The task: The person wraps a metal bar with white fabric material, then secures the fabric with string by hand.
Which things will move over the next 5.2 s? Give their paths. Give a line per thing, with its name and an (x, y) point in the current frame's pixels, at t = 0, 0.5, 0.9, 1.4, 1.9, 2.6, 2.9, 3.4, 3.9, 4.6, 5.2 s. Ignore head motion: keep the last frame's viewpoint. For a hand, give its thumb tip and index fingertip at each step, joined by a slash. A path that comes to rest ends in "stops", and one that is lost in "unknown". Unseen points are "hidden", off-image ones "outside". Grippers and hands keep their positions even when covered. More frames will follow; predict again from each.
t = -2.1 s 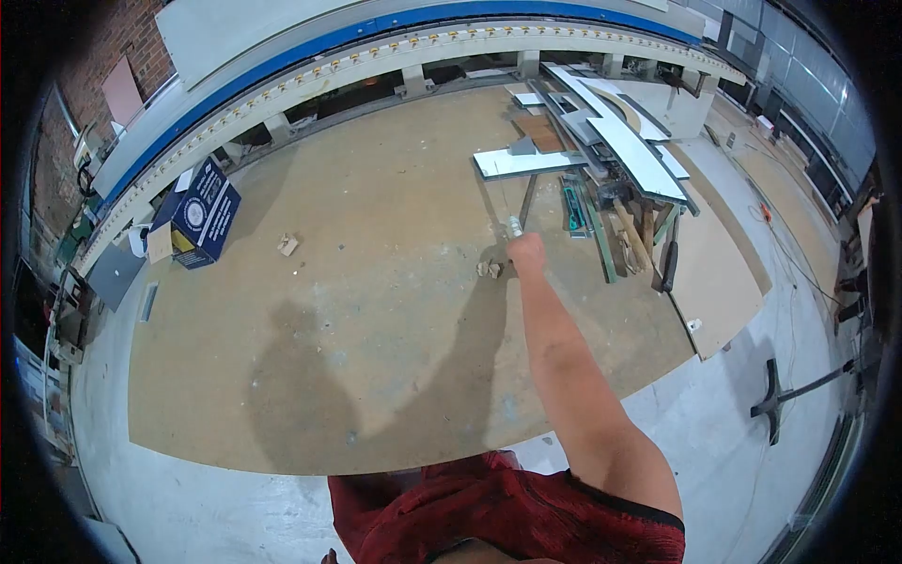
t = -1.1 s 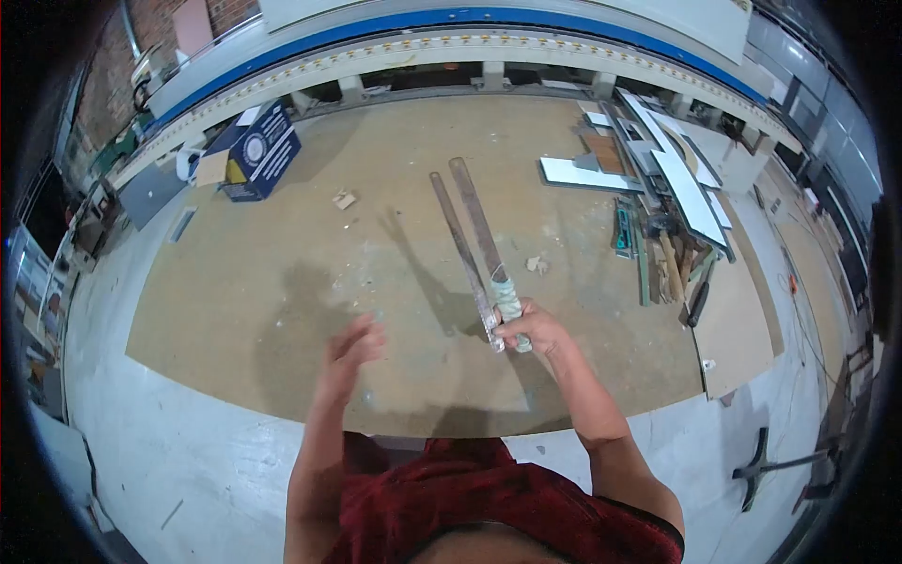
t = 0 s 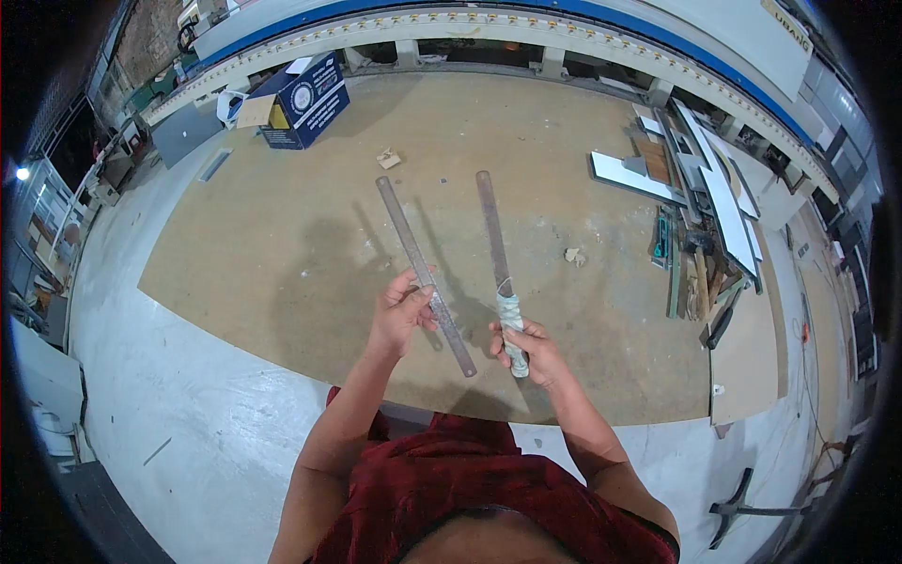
metal blade with white cloth-wrapped handle: (502, 276) (486, 283) (459, 295) (432, 297) (435, 301) (443, 316) (477, 305) (732, 243) (752, 256) (745, 264) (611, 329)
bare flat metal blade: (424, 276) (419, 306) (441, 306) stops
long white notched panel: (712, 176) (712, 176) (712, 176) (712, 176) (712, 176) (712, 176) (712, 176) (712, 176) (722, 181) (716, 186) (665, 239)
left hand: (427, 292)/(429, 269) (420, 307)/(417, 292) (438, 295)/(439, 283) (416, 277)/(422, 288) (448, 320)/(455, 315) (454, 330)/(462, 329) (478, 338)/(474, 328) (467, 388)/(464, 337) stops
right hand: (511, 326)/(495, 327) (509, 325)/(486, 328) (481, 341)/(486, 334) (468, 355)/(469, 338) (468, 357)/(470, 338) (465, 361)/(456, 354) (495, 350)/(491, 348) (693, 272)/(696, 269) (735, 250)/(736, 250) (705, 260)/(709, 257) (565, 340)/(573, 326)

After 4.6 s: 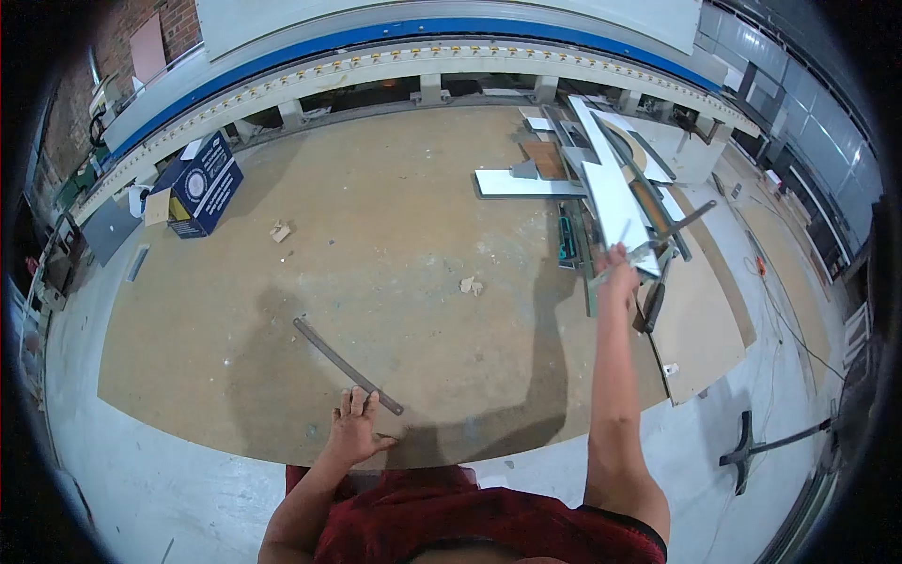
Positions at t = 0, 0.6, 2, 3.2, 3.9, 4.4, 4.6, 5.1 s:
metal blade with white cloth-wrapped handle: (660, 238) (516, 354) (520, 332) (330, 364) (364, 366) (479, 361) (488, 358) (437, 446)
long white notched panel: (606, 169) (549, 246) (508, 258) (400, 302) (348, 334) (356, 309) (350, 304) (333, 298)
left hand: (393, 443)/(372, 395) (390, 441)/(368, 394) (448, 409)/(428, 376) (318, 444)/(311, 425) (278, 443)/(278, 431) (265, 428)/(263, 409) (252, 420)/(256, 404) (222, 408)/(236, 396)
right hand: (612, 249)/(617, 244) (467, 378)/(476, 361) (495, 372)/(495, 357) (332, 430)/(331, 407) (383, 409)/(378, 380) (475, 387)/(475, 375) (486, 385)/(488, 371) (319, 536)/(340, 514)

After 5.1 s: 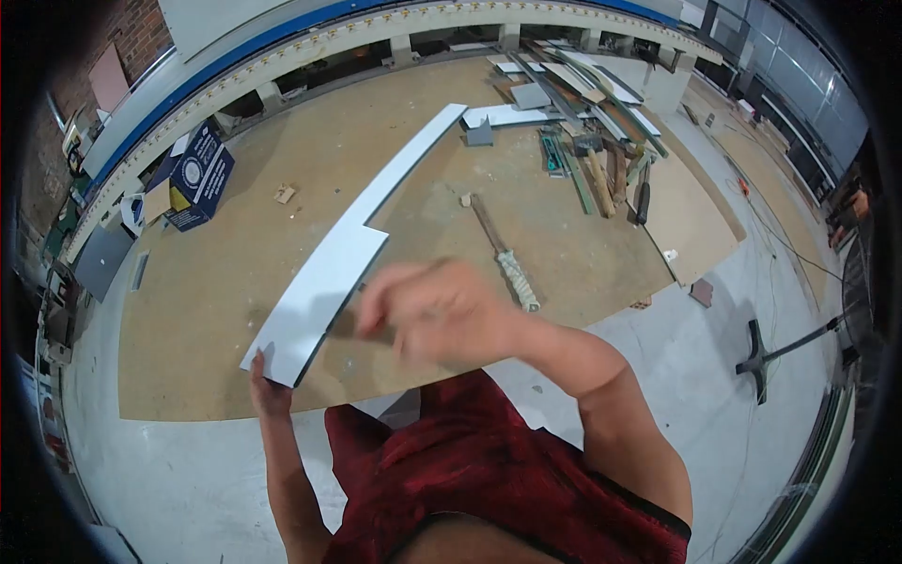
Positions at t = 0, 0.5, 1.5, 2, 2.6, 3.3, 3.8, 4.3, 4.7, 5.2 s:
long white notched panel: (352, 226) (311, 281) (300, 280) (300, 286) (313, 270) stops
left hand: (256, 352)/(268, 340) (225, 410)/(234, 399) (233, 408)/(237, 406) (265, 400)/(244, 391) (282, 381)/(255, 372) (297, 351)/(261, 334) stops
right hand: (408, 346)/(419, 339) outside/(368, 561) (496, 300)/(496, 270) (509, 285)/(522, 265) (511, 279)/(522, 265) (504, 276)/(516, 261) (508, 277)/(519, 262) (510, 278)/(522, 265) (520, 270)/(530, 257) (609, 206)/(617, 190)

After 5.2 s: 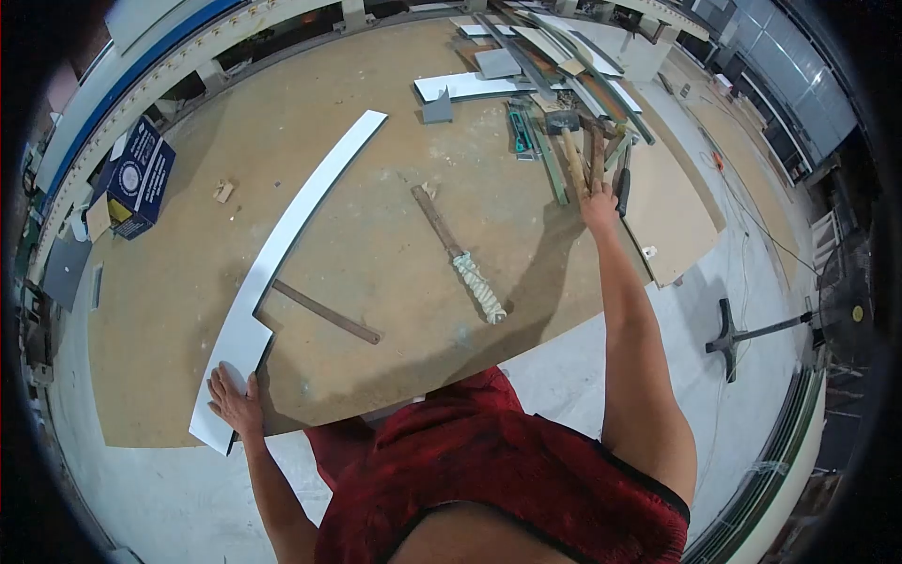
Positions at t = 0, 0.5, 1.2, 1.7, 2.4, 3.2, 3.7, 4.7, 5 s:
long white notched panel: (261, 278) (261, 278) (261, 278) (261, 278) (261, 278) (261, 278) (251, 295) (247, 279) (240, 278)
torn brown cardboard piece: (584, 166) (584, 166) (583, 151) (448, 235) (319, 357) (382, 336) (347, 353) stops
right hand: (586, 199)/(596, 180) (594, 182)/(590, 170) (591, 178)/(597, 175) (478, 235)/(479, 232) (357, 330)/(347, 321) (405, 320)/(399, 310) (369, 331)/(366, 323) (355, 341)/(357, 328) (356, 340)/(357, 328)

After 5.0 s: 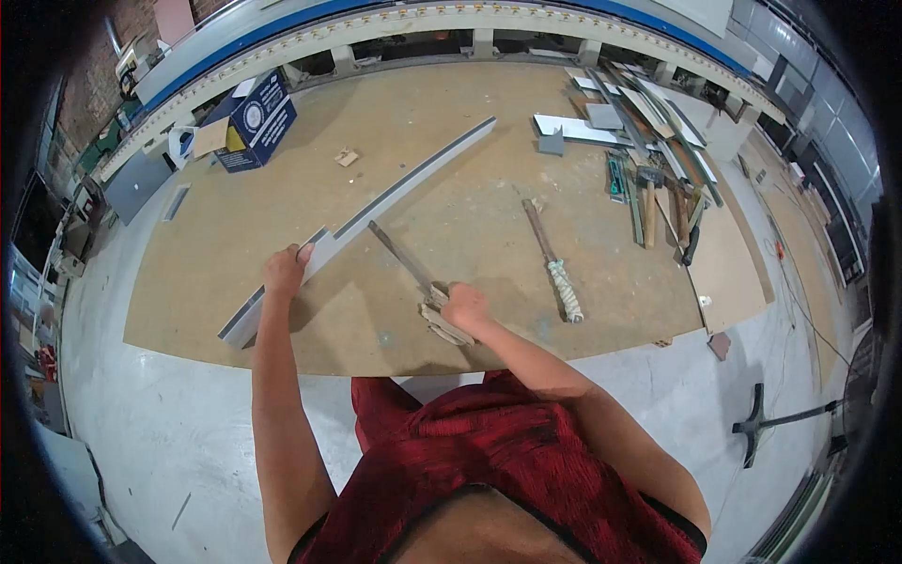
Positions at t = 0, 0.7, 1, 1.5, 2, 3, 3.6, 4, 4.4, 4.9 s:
metal blade with white cloth-wrapped handle: (551, 259) (551, 259) (551, 259) (551, 259) (551, 259) (551, 259) (551, 258) (537, 258) (448, 254) (416, 262)
bare flat metal blade: (414, 269) (472, 244) (421, 253) (370, 265) (414, 265) (412, 265) (442, 285) stops
torn brown cardboard piece: (445, 317) (491, 307) (460, 320) (533, 272) (466, 307) (478, 323) (511, 305) stops
left hand: (309, 247)/(297, 255) (351, 298)/(335, 289) (399, 276)/(401, 274) (390, 260)/(399, 267) (431, 261)/(439, 266) (406, 250)/(420, 254) (437, 278)/(417, 261) (489, 293)/(477, 274) (475, 255)/(486, 257) (449, 255)/(461, 252)
right hand: (451, 306)/(453, 298) (491, 306)/(488, 288) (463, 319)/(459, 303) (525, 279)/(525, 267) (465, 295)/(458, 297) (477, 310)/(475, 313) (561, 290)/(574, 275) (557, 291)/(566, 277) (513, 288)/(515, 272) (509, 268)/(510, 261)

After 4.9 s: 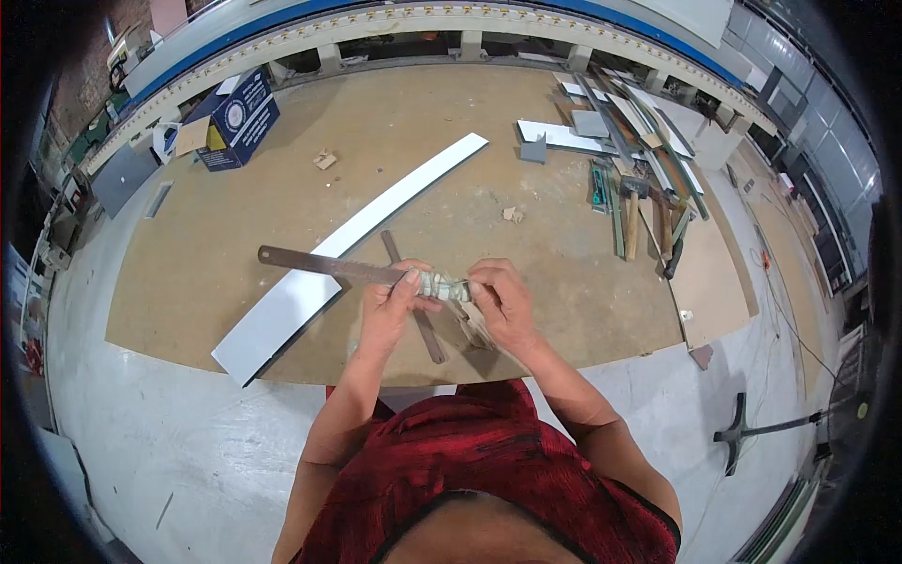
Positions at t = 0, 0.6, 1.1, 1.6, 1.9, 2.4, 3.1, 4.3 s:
metal blade with white cloth-wrapped handle: (383, 276) (387, 285) (379, 277) (380, 285) (358, 275) (359, 287) (386, 306) (359, 295)
left hand: (414, 273)/(427, 269) (396, 282)/(415, 280) (398, 270)/(412, 269) (410, 280)/(419, 264) (379, 263)/(394, 261) (380, 273)/(390, 263) (405, 292)/(405, 276) (372, 296)/(388, 300)
right hand: (477, 287)/(477, 280) (498, 261)/(498, 257) (502, 289)/(501, 287) (439, 286)/(440, 278) (446, 284)/(446, 282) (438, 281)/(437, 270) (430, 287)/(431, 280) (423, 289)/(414, 280)

